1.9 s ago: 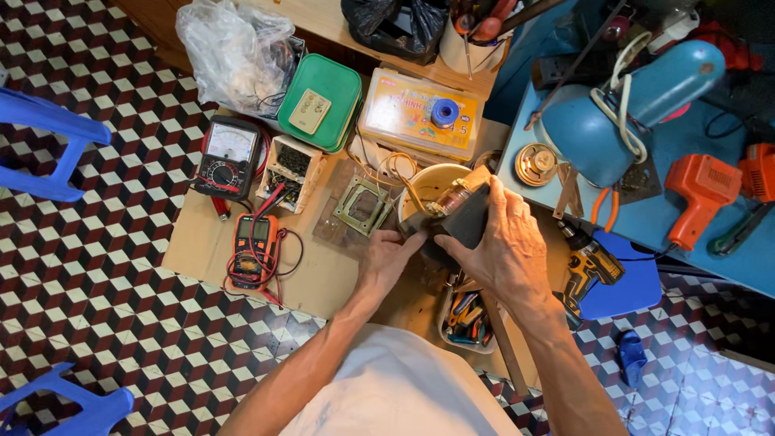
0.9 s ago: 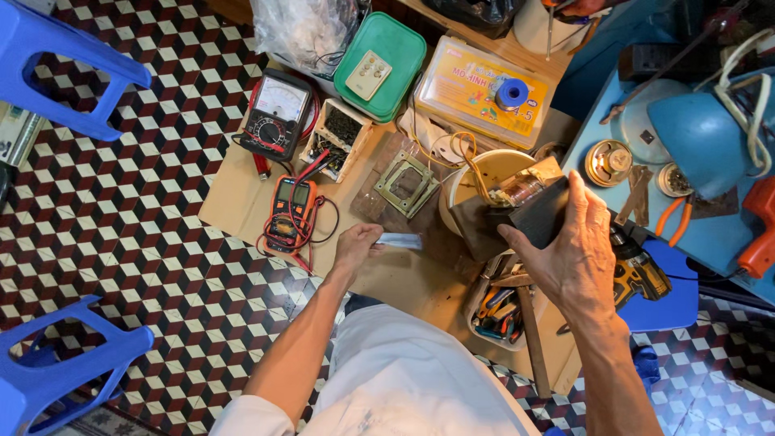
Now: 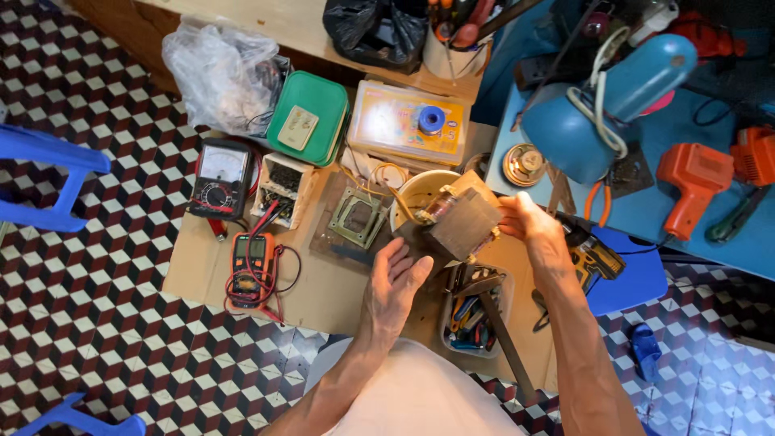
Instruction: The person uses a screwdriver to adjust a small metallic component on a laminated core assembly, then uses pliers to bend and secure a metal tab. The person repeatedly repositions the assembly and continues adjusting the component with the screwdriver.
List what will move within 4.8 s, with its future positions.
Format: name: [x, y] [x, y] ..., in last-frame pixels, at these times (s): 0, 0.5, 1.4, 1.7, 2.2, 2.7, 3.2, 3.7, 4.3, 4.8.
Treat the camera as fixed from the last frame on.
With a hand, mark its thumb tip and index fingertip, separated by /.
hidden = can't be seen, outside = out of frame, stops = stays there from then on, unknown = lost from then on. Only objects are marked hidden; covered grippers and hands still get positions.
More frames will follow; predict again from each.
laminated transformer core with yellow wires: [464, 224] [477, 224] [444, 250] [435, 257] [450, 254] [476, 214] [470, 206] [462, 209] [461, 219] [461, 219]
left hand: [425, 260]/[404, 239] [464, 226]/[459, 222] [407, 239]/[422, 235] [393, 254]/[416, 247] [400, 240]/[422, 230] [437, 202]/[450, 198] [429, 206]/[447, 200] [426, 214]/[449, 216] [400, 243]/[405, 237] [392, 260]/[388, 250]
right hand: [521, 193]/[498, 198] [476, 222]/[476, 197] [433, 284]/[455, 236] [483, 237]/[467, 226] [499, 242]/[470, 231] [518, 195]/[492, 194] [509, 191]/[498, 178] [442, 249]/[492, 176] [443, 266]/[499, 198] [569, 211]/[561, 222]

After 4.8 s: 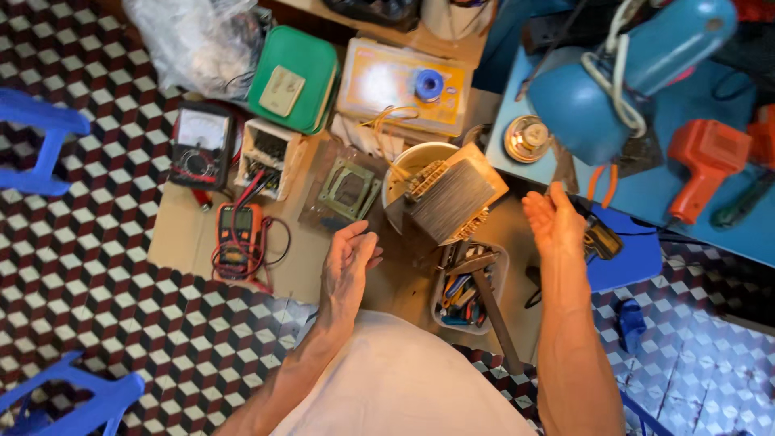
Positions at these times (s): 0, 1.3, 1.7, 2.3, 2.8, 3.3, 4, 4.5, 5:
laminated transformer core with yellow wires: [451, 203] [451, 203] [451, 203] [451, 203] [451, 203] [451, 203] [429, 200] stops
hammer with wooden handle: [490, 303] [490, 303] [490, 303] [490, 303] [490, 303] [495, 290] [468, 213] [459, 202] [444, 216]
thin dark metal lamination strip: [558, 173] [422, 225] [435, 189] [434, 174] [425, 174] [348, 190] [373, 194] stops
left hand: [367, 238]/[364, 225] [387, 209]/[389, 194] [411, 183]/[411, 173] [405, 189]/[406, 179] [395, 187]/[396, 179] [354, 205]/[362, 202] [403, 203]/[385, 200] stops
right hand: [556, 185]/[547, 196] [454, 246]/[439, 248] [481, 213]/[482, 207] [468, 169]/[464, 156] [470, 165]/[463, 162] [487, 294]/[502, 294] [471, 212]/[493, 184] [467, 200]/[486, 177] [451, 217]/[469, 197]

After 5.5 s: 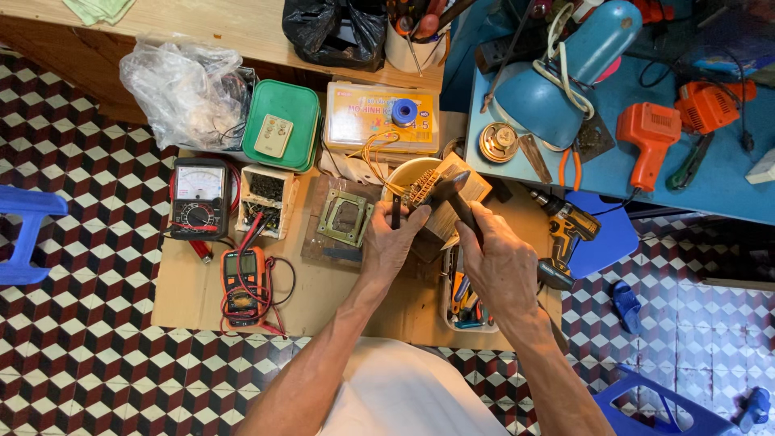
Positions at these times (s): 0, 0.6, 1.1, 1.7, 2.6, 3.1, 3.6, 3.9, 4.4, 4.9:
laminated transformer core with yellow wires: [442, 206] [443, 201] [445, 202] [450, 188] [447, 186] [449, 189] [446, 188] [443, 187] stops
hammer with wooden handle: [467, 218] [441, 288] [429, 276] [487, 221] [506, 163] [518, 174] [510, 162] [488, 154] [477, 193] [450, 201]
thin dark metal lamination strip: [396, 212] [404, 155] [417, 167] [416, 165] [408, 169] stops
left hand: [426, 212]/[404, 216] [431, 178]/[405, 163] [442, 199]/[410, 168] [443, 193]/[409, 162] [440, 195]/[403, 171] [437, 194]/[401, 172] [437, 194]/[400, 173] [439, 193]/[400, 175] stops
right hand: [460, 226]/[470, 209] [431, 294]/[438, 263] [417, 285]/[429, 263] [483, 247]/[482, 229] [495, 203]/[502, 180] [499, 213]/[508, 189] [495, 201]/[505, 181] [476, 191]/[486, 171] [481, 232]/[488, 210] [468, 235]/[475, 217]

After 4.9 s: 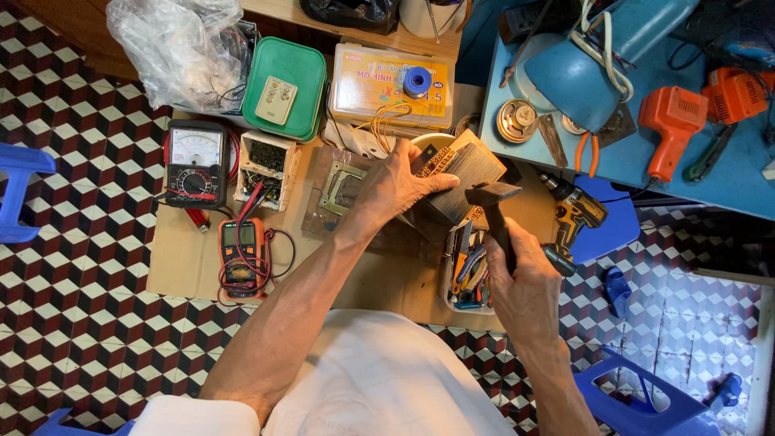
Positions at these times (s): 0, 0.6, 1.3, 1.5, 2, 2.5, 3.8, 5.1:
hammer with wooden handle: [499, 230] [469, 236] [509, 205] [539, 260] [473, 309] stops
thin dark metal lamination strip: [423, 159] [385, 162] [388, 223] [402, 216] [443, 236] [473, 217] [449, 172] [452, 169]
left hand: [454, 185]/[416, 161] [399, 159]/[388, 163] [385, 222]/[392, 215] [397, 230]/[397, 233] [434, 237]/[427, 239] [447, 236]/[446, 240] [439, 195]/[430, 195] [445, 198]/[433, 202]
right hand: [488, 241]/[497, 221] [471, 245]/[480, 223] [498, 214]/[509, 195] [523, 259]/[538, 244] [497, 276]/[486, 268] [499, 216]/[489, 211] [462, 198]/[471, 179] [479, 161]/[482, 156]

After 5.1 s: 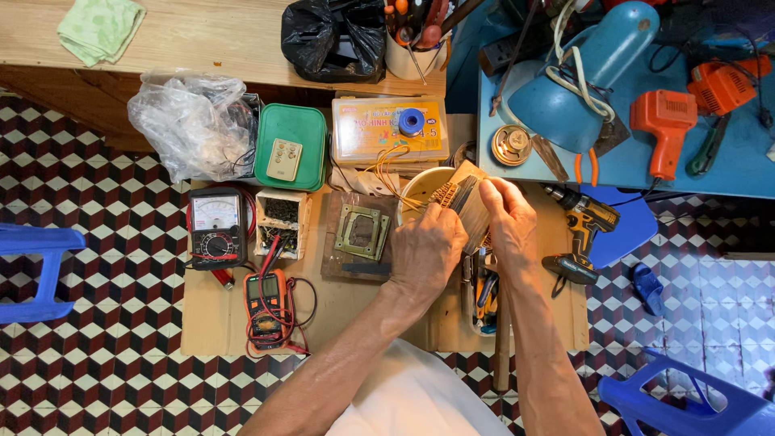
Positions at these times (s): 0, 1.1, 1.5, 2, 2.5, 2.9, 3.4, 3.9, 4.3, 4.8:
laminated transformer core with yellow wires: [466, 208] [465, 210] [471, 216] [476, 213] [469, 218] [465, 215] [452, 214] [459, 203] [457, 208] [459, 218]
hammer with wooden handle: [503, 325] [503, 325] [506, 301] [508, 288] [517, 291] [526, 232] [476, 233] [465, 254] [464, 306] [449, 302]
left hand: [459, 225]/[448, 231] [452, 232]/[447, 226] [448, 233]/[445, 229] [460, 205]/[440, 191] [459, 206]/[429, 187] [446, 229]/[420, 196] [444, 230]/[418, 200] [402, 228]/[399, 200] [427, 190]/[450, 154] [470, 197]/[470, 179]
right hand: [486, 185]/[489, 179] [476, 189]/[480, 182] [496, 203]/[497, 185] [488, 290]/[509, 284] [506, 292]/[515, 293] [510, 232]/[523, 210] [474, 232]/[484, 210] [461, 256]/[471, 234] [451, 300]/[464, 272] [436, 303]/[442, 272]

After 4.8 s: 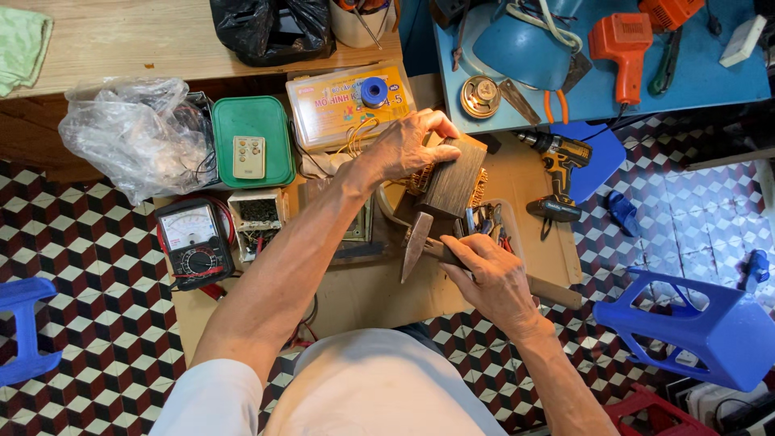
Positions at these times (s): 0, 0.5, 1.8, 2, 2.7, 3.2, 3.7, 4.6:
laminated transformer core with yellow wires: [451, 177] [447, 175] [462, 163] [467, 163] [437, 180] stops
hammer with wooden handle: [460, 259] [504, 274] [495, 267] stops
thin dark metal lamination strip: [519, 103] [519, 103] [521, 100] [525, 103] [482, 172] [416, 161] [424, 159] [418, 175]
left hand: [458, 153]/[453, 136] [451, 147]/[448, 137] [493, 156]/[471, 103] [498, 163]/[464, 107] [398, 191]/[392, 179] [400, 181]/[402, 164] [406, 186]/[400, 182] [422, 204]/[412, 206]
right hand: [445, 264]/[446, 233] [491, 281]/[503, 266] [517, 100]/[523, 96] [516, 104]/[524, 101] [498, 194]/[480, 180] [439, 153]/[434, 140] [469, 143]/[462, 137] [474, 181]/[466, 170]

